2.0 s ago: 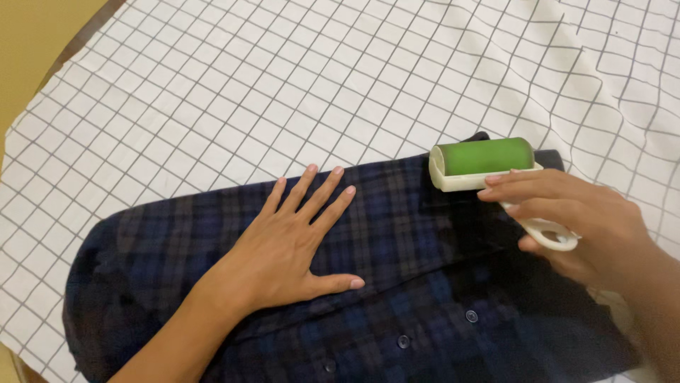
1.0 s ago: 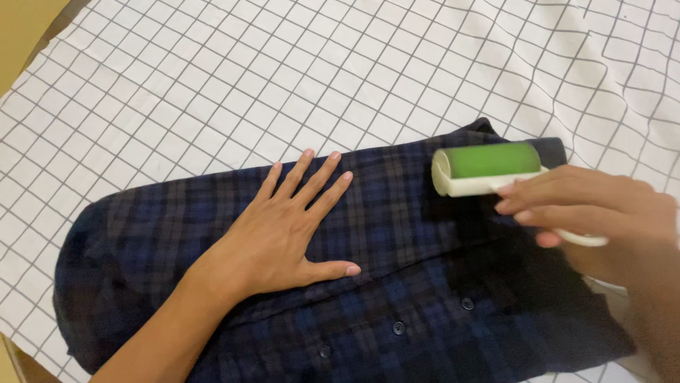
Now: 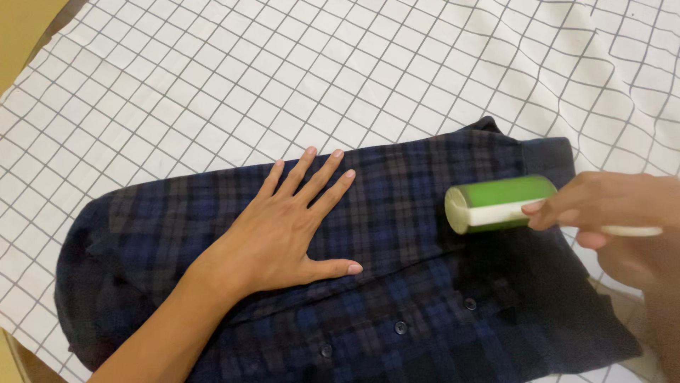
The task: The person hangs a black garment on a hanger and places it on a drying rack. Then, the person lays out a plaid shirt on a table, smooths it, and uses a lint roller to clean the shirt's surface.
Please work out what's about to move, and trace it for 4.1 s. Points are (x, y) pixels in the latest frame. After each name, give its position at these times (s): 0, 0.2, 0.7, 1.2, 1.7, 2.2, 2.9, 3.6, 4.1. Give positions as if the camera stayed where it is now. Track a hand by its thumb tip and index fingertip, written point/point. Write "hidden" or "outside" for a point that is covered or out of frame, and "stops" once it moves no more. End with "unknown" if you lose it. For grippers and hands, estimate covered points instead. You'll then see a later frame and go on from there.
green and white lint roller: (507, 207) (503, 189) (508, 186) (505, 180) (514, 208) (502, 168) (501, 154) (494, 232) (442, 190)
right hand: (558, 242)/(547, 222) (550, 232)/(546, 214) (576, 237)/(555, 214) (552, 247)/(545, 217) (602, 239)/(568, 221) (548, 232)/(545, 202) (527, 213)/(521, 196) (532, 289)/(526, 267) (466, 272)/(448, 237)

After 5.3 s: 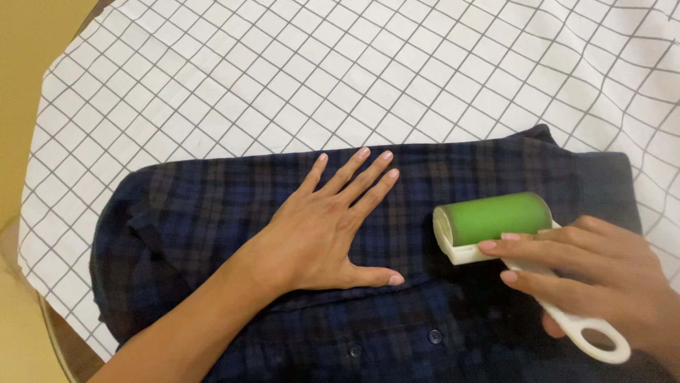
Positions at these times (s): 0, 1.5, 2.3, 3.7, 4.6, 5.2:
green and white lint roller: (499, 236) (506, 240) (497, 209) (475, 170) (469, 224) (455, 182)
left hand: (397, 288)/(388, 171) (399, 286)/(385, 166) (402, 286)/(385, 165) (398, 284)/(373, 162) (394, 297)/(369, 161) (393, 300)/(365, 159)
right hand: (527, 321)/(513, 277) (546, 307)/(523, 268) (520, 288)/(497, 256) (495, 222)/(479, 197) (497, 293)/(478, 262) (476, 259)/(455, 226)

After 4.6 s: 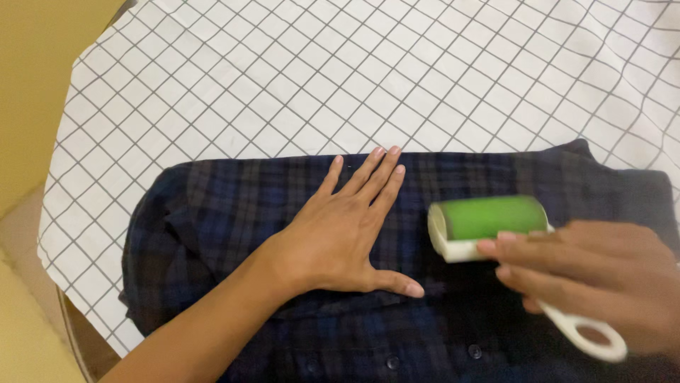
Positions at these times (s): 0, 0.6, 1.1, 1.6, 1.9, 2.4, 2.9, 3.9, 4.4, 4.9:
green and white lint roller: (494, 235) (482, 192) (497, 253) (483, 199) (496, 252) (482, 192) (501, 277) (499, 250) (457, 254) (446, 183)
left hand: (416, 305)/(395, 167) (414, 308)/(391, 164) (409, 309)/(388, 165) (409, 308)/(386, 162) (409, 307)/(386, 164) (410, 306)/(387, 162) (408, 306)/(384, 159) (385, 290)/(366, 173) (393, 303)/(357, 166) (395, 295)/(346, 164)
right hand: (520, 307)/(503, 274) (500, 271)/(481, 236) (525, 319)/(515, 288) (499, 279)/(481, 244) (526, 315)/(517, 283) (492, 271)/(477, 238) (525, 339)/(521, 309) (539, 301)/(521, 275) (475, 326)/(458, 292) (459, 276)/(440, 229)

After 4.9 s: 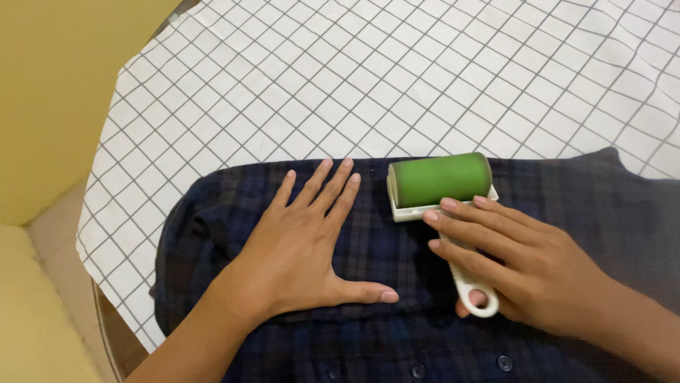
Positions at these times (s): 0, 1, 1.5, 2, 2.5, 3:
green and white lint roller: (444, 197) (459, 237) (452, 225) (462, 276) (455, 266) (441, 237)
left hand: (389, 307)/(347, 176) (388, 310)/(349, 182) (384, 316)/(347, 184) (382, 318)/(350, 186) (378, 321)/(350, 187) (376, 322)/(348, 187)
right hand: (456, 291)/(436, 243) (487, 341)/(469, 281) (469, 331)/(457, 273) (481, 339)/(478, 324) (476, 333)/(469, 318) (466, 322)/(446, 292)

